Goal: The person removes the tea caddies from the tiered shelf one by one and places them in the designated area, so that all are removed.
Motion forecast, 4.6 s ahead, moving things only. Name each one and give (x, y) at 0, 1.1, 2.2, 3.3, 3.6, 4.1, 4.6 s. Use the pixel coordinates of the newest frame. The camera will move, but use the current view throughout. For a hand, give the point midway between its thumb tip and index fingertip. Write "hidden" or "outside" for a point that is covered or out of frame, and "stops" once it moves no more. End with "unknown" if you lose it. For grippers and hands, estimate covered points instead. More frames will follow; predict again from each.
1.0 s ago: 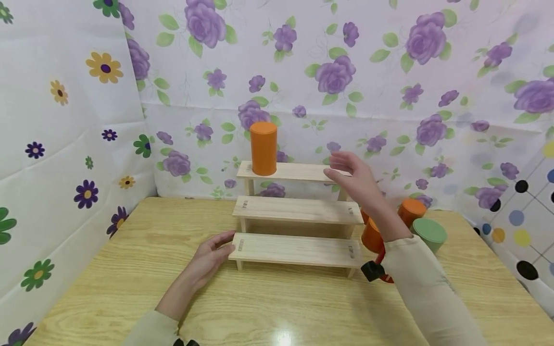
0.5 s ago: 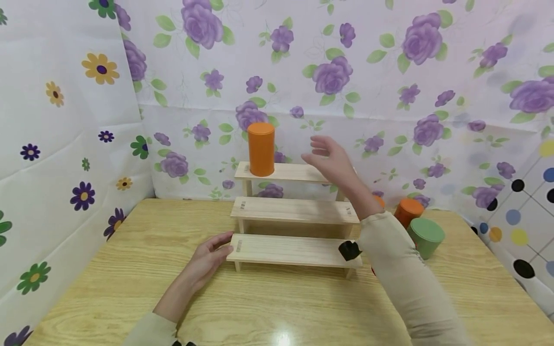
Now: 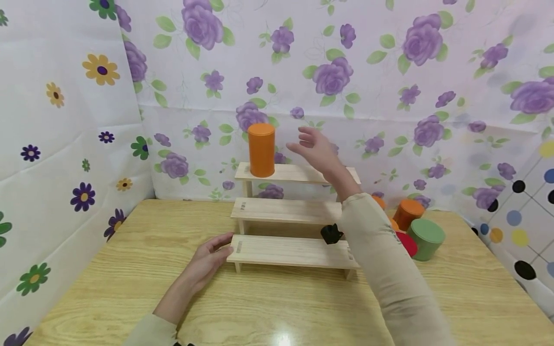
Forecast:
tall orange cylindrical tea caddy: (261, 150) (261, 150) (266, 148) (314, 152) (329, 154) (363, 163) (407, 174)
right hand: (290, 137) (259, 132) (264, 130) (309, 134) (324, 135) (360, 144) (406, 156)

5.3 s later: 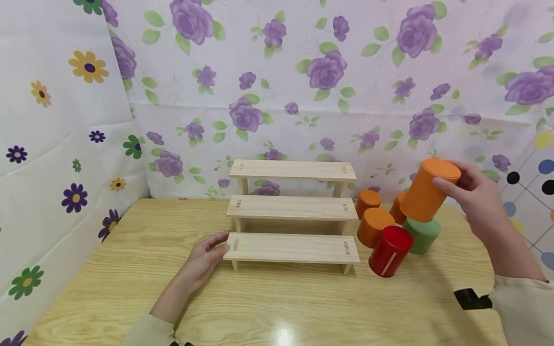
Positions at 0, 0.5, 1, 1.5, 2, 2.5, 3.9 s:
tall orange cylindrical tea caddy: (429, 190) (445, 211) (445, 233) (445, 248) (447, 254) stops
right hand: (430, 173) (447, 194) (444, 215) (445, 231) (447, 238) (446, 242) unknown

